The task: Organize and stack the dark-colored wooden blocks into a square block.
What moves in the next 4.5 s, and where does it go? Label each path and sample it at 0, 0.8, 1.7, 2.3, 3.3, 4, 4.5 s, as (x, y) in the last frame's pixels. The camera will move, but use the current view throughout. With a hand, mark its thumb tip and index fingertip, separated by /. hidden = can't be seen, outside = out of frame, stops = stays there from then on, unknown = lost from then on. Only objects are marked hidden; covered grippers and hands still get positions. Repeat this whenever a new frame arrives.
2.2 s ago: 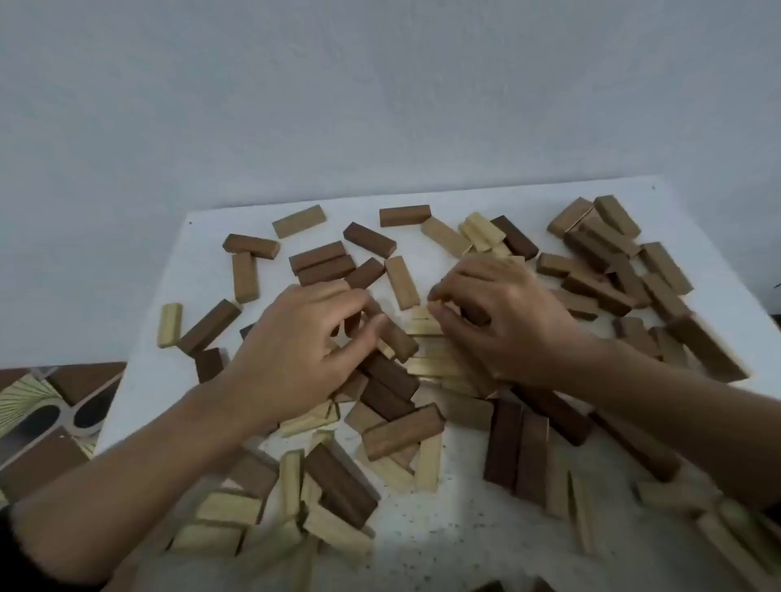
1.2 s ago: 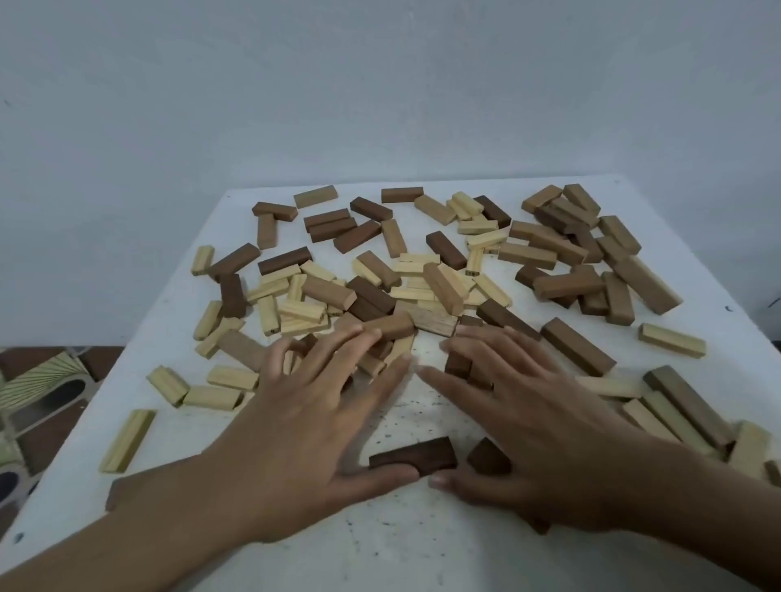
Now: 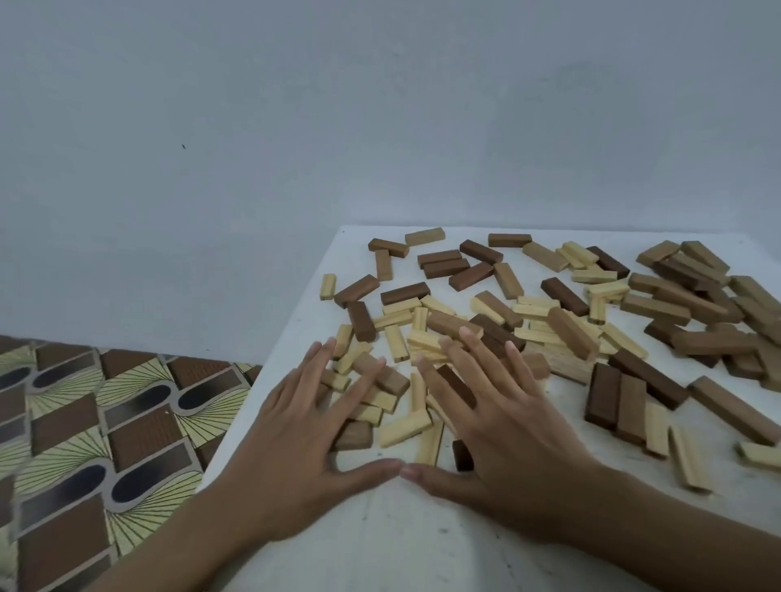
pile of light and dark wooden blocks: (525, 330) (532, 306) (534, 297) (540, 292) (542, 294) (534, 288) (528, 283)
dark brown wooden block: (463, 455) (455, 388) hidden hidden (464, 330) stops
dark brown wooden block: (455, 386) hidden hidden hidden (452, 299) stops
dark brown wooden block: (603, 395) (603, 395) (603, 395) (603, 395) (603, 395) (595, 345) (594, 335)
medium brown wooden block: (631, 408) (631, 408) (631, 408) (631, 408) (631, 408) (619, 346) (618, 336)
left hand: (403, 468)/(380, 353) (402, 365)/(387, 292) (405, 304)/(380, 257) (408, 286)/(383, 245) (623, 437)/(624, 347) (625, 365)/(617, 295) (626, 349)/(610, 287)
right hand: (405, 465)/(427, 369) (401, 383)/(417, 314) (397, 332)/(415, 280) (399, 311)/(416, 268) (696, 452)/(695, 347) (639, 362)/(639, 293) (636, 332)/(626, 287)

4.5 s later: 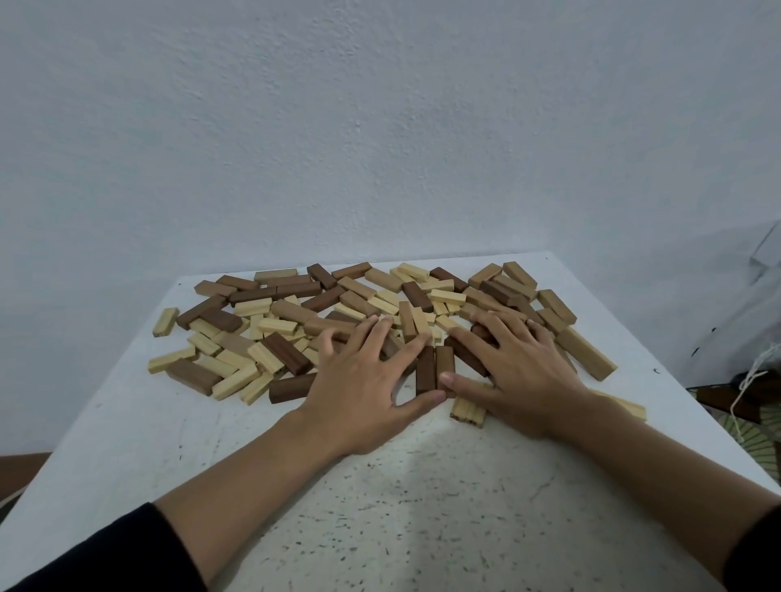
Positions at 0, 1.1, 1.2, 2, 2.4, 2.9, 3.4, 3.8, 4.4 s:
pile of light and dark wooden blocks: (378, 320) (366, 337) (366, 336) (362, 323) (356, 324) (354, 324) (384, 322) stops
reddish-brown wooden block: (351, 271) (351, 271) (351, 271) (351, 271) (351, 271) (351, 271) (351, 271) (351, 271) (335, 272)
left hand: (442, 384)/(430, 322) (516, 408)/(508, 345) (521, 399)/(514, 333) (531, 359)/(512, 305) (527, 349)/(507, 303) (520, 334)/(503, 300) (340, 294)/(346, 289) (303, 265)/(317, 252) (310, 268)/(318, 260)
right hand: (447, 367)/(448, 318) (577, 432)/(596, 348) (567, 417)/(583, 336) (550, 329)/(542, 302) (544, 308)/(541, 295) (544, 298)/(542, 292) (447, 297)/(449, 298) (362, 270)/(362, 265) (343, 261)/(346, 271)

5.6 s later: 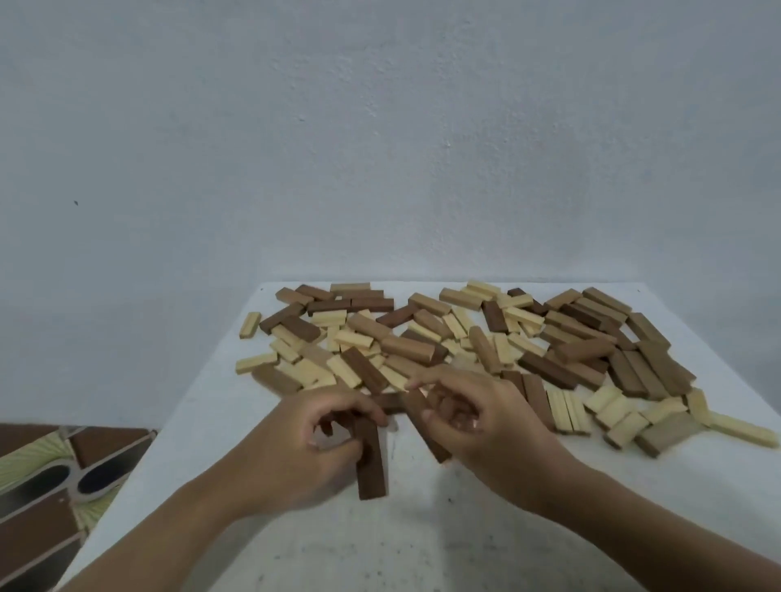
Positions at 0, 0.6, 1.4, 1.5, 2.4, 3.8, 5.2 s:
dark brown wooden block: (370, 458) (370, 500) (359, 505) (356, 504) (311, 505) (280, 503) hidden
reddish-brown wooden block: (427, 425) (403, 506) (389, 513) (386, 513) (332, 522) (299, 520) hidden
reddish-brown wooden block: (467, 419) (467, 419) (446, 463) (429, 481) (361, 517) (328, 515) (328, 530)
dark brown wooden block: (388, 402) (388, 402) (388, 402) (388, 402) (388, 402) (388, 402) (388, 446)
left hand: (356, 440)/(389, 425) (358, 485)/(381, 464) (380, 556)/(389, 466) (374, 557)/(386, 469) (321, 564)/(351, 455) (289, 563)/(321, 463) (379, 471)/(387, 452)
right hand: (420, 408)/(402, 393) (397, 487)/(410, 464) (446, 471)/(447, 474) (432, 497)/(432, 489) (350, 548)/(360, 495) (319, 552)/(321, 472) (378, 394)/(355, 399)

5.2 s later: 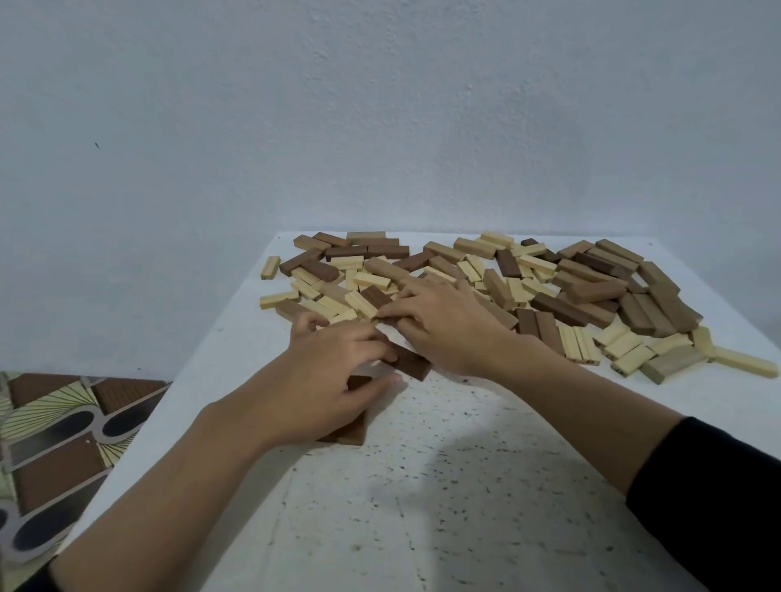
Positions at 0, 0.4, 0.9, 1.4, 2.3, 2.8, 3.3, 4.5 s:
dark brown wooden block: (406, 360) (419, 376) (444, 400) (446, 403) (440, 414) (436, 426) (436, 427) (466, 393)
dark brown wooden block: (377, 298) (433, 333) (473, 406) (475, 406) (468, 420) (464, 433) (464, 434) (472, 414)
dark brown wooden block: (528, 323) (528, 323) (528, 323) (526, 341) (487, 410) (488, 433) (489, 434) (478, 435)
left hand: (401, 369)/(406, 362) (410, 392)/(425, 370) (450, 422)/(468, 385) (459, 430)/(467, 395) (473, 454)/(466, 384) (474, 477)/(473, 395) (470, 479)/(469, 382) (467, 452)/(477, 380)
right hand: (397, 314)/(374, 322) (452, 343)/(429, 338) (503, 401)/(462, 395) (544, 366)/(522, 357) (496, 430)/(478, 370) (501, 453)/(474, 390) (502, 455)/(476, 392) (474, 454)/(485, 341)

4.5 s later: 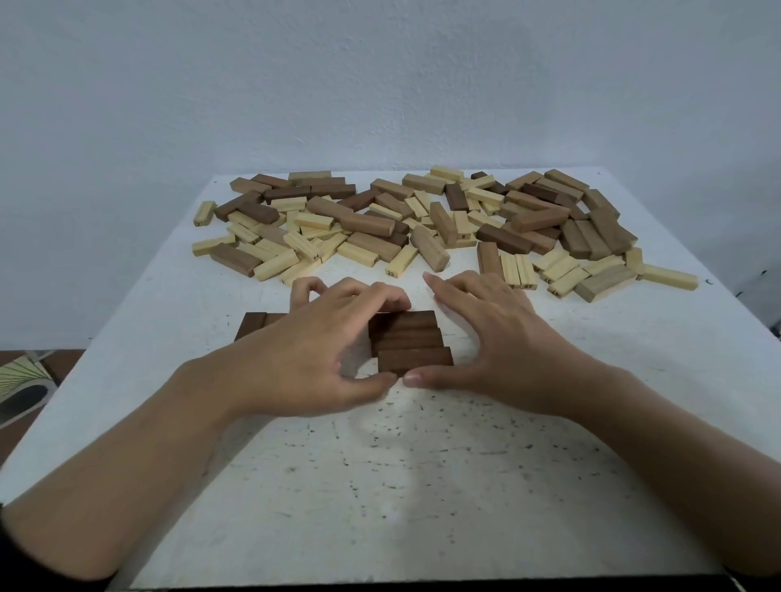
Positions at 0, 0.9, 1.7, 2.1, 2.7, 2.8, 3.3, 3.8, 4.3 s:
dark brown wooden block: (404, 321) (412, 319) (413, 320) (413, 320) (408, 321) (406, 321) (325, 283) (260, 313) (250, 312)
dark brown wooden block: (408, 339) (412, 337) (414, 338) (414, 338) (411, 338) (409, 338) (333, 303) (280, 332) (275, 331)
dark brown wooden block: (414, 359) (414, 359) (414, 360) (412, 359) (414, 359) (412, 359) (332, 325) (281, 354) (278, 354)
left hand: (402, 374)/(411, 306) (396, 355)/(380, 308) (398, 360)/(385, 313) (401, 360)/(387, 313) (407, 371)/(397, 314) (401, 374)/(396, 315) (309, 335)/(325, 281) (246, 366)/(273, 310) (244, 381)/(270, 303)
right hand: (406, 374)/(423, 270) (435, 372)/(440, 304) (435, 364)/(437, 308) (437, 367)/(435, 306) (423, 375)/(413, 306) (420, 377)/(411, 310) (339, 334)/(350, 270) (272, 365)/(294, 301) (264, 367)/(288, 309)

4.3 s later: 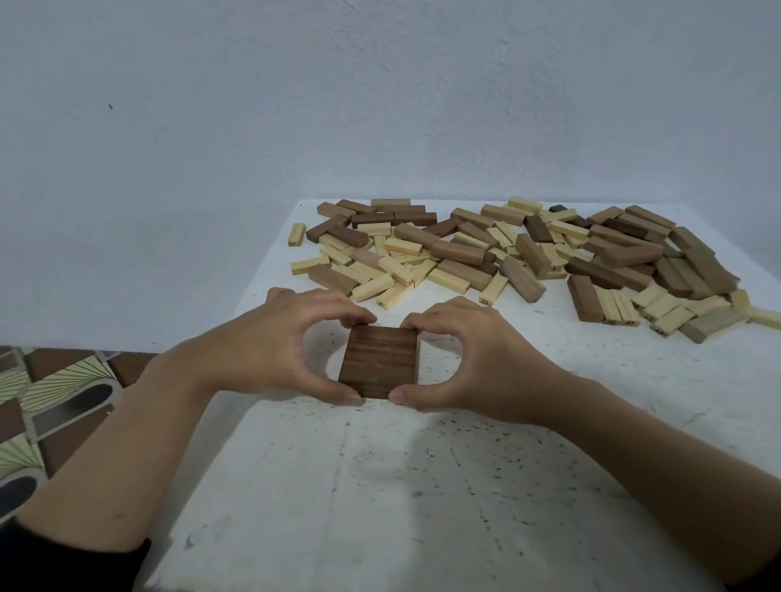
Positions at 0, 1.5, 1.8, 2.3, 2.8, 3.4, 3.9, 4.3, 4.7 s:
medium brown wooden block: (332, 280) (332, 280) (332, 280) (337, 285) (334, 296) (465, 316) (484, 351) (494, 352) (492, 340)
medium brown wooden block: (458, 253) (458, 253) (458, 253) (457, 253) (456, 256) (497, 290) (526, 354) stops
left hand: (366, 402)/(382, 326) (361, 408)/(378, 334) (354, 331)/(363, 313) (331, 288)/(347, 277) (355, 296)/(331, 295) (502, 306)/(494, 291) (528, 344)/(483, 346) (538, 351)/(527, 326) (537, 354)/(532, 343)
right hand: (385, 390)/(397, 333) (390, 401)/(394, 315) (424, 325)/(421, 320) (477, 266)/(477, 262) (460, 261)/(455, 247) (520, 301)/(517, 292) (536, 365)/(532, 362) (561, 283)/(547, 280) (582, 307)/(571, 313)

